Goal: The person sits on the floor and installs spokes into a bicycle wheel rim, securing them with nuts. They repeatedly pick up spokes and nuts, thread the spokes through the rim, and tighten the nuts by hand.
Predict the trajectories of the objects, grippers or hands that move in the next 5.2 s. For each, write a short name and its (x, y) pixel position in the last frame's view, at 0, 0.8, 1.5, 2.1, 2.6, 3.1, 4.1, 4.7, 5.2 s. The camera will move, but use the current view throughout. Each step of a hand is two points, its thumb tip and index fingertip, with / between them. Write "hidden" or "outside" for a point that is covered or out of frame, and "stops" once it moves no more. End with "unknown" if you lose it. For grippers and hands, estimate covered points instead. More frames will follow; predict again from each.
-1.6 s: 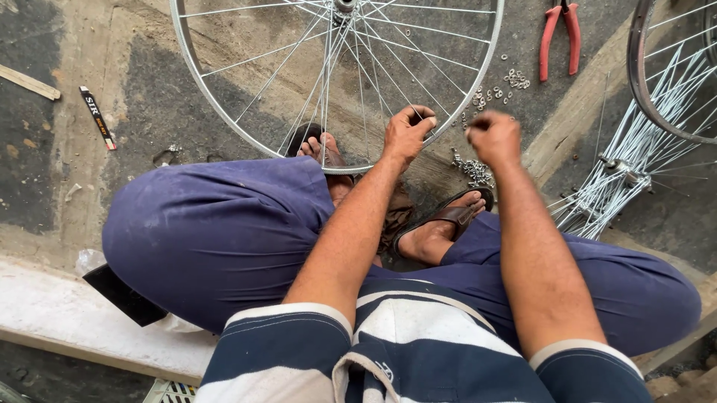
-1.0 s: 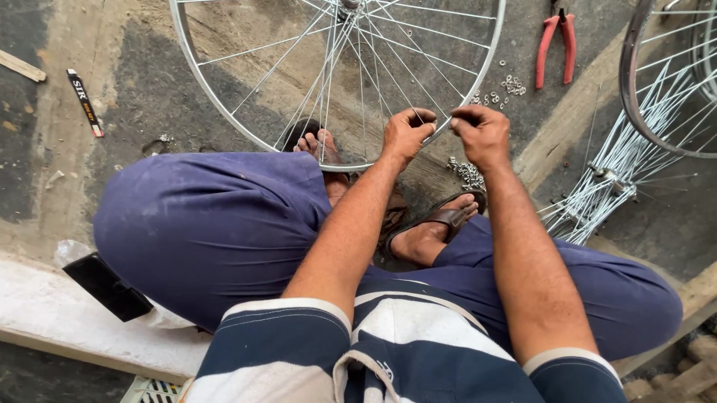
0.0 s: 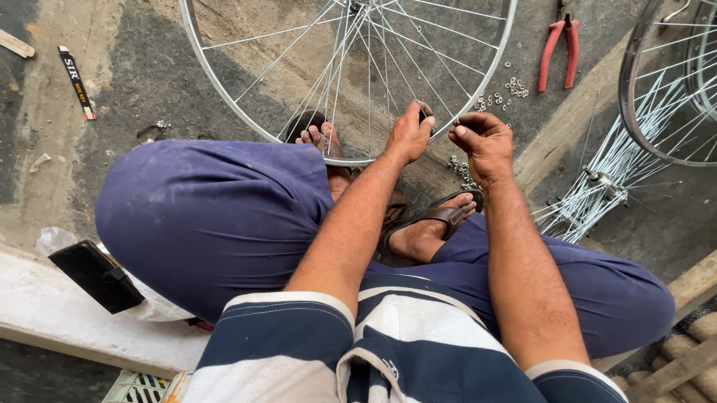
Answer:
silver spoked bicycle wheel: (357, 2) (358, 7) (357, 6) outside outside stops
small metal spoke nut: (456, 124) (434, 140) hidden hidden hidden hidden hidden hidden hidden
left hand: (431, 118)/(427, 113) (429, 116)/(426, 112) (430, 117)/(427, 115) (421, 125)/(417, 119) (432, 132)/(439, 126) stops
right hand: (460, 128)/(463, 118) (439, 140)/(453, 133) (438, 137)/(453, 132) (435, 139)/(436, 133) stops

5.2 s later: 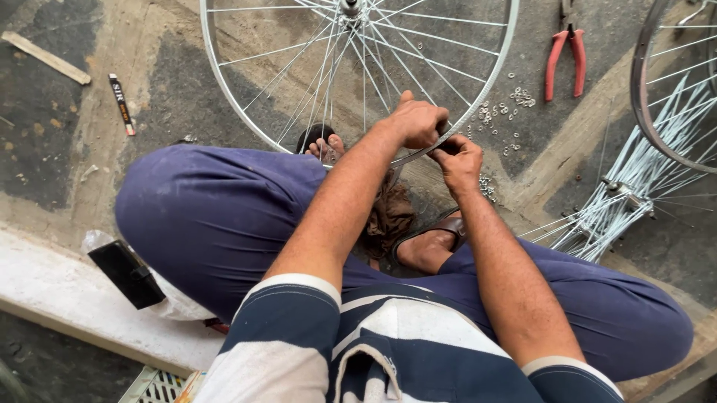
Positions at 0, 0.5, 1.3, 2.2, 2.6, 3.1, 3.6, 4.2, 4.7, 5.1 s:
silver spoked bicycle wheel: (351, 10) (353, 9) (353, 16) (350, 22) (349, 24) (350, 28) (352, 31) (350, 49) (347, 47) (347, 26)
left hand: (429, 138)/(439, 134) (431, 136)/(442, 131) (414, 142)/(405, 138) (428, 131)/(422, 122) (429, 130)/(423, 120) (429, 129)/(423, 118) (430, 131)/(425, 122) (437, 121)/(441, 116) stops
right hand: (432, 152)/(436, 146) (435, 150)/(438, 143) (460, 114)/(461, 116) (491, 134)/(497, 131) (490, 128)/(487, 121) (482, 134)/(482, 126) (466, 139)/(472, 139) (447, 122)/(459, 119) (461, 147)/(467, 141) (460, 156)/(462, 149)

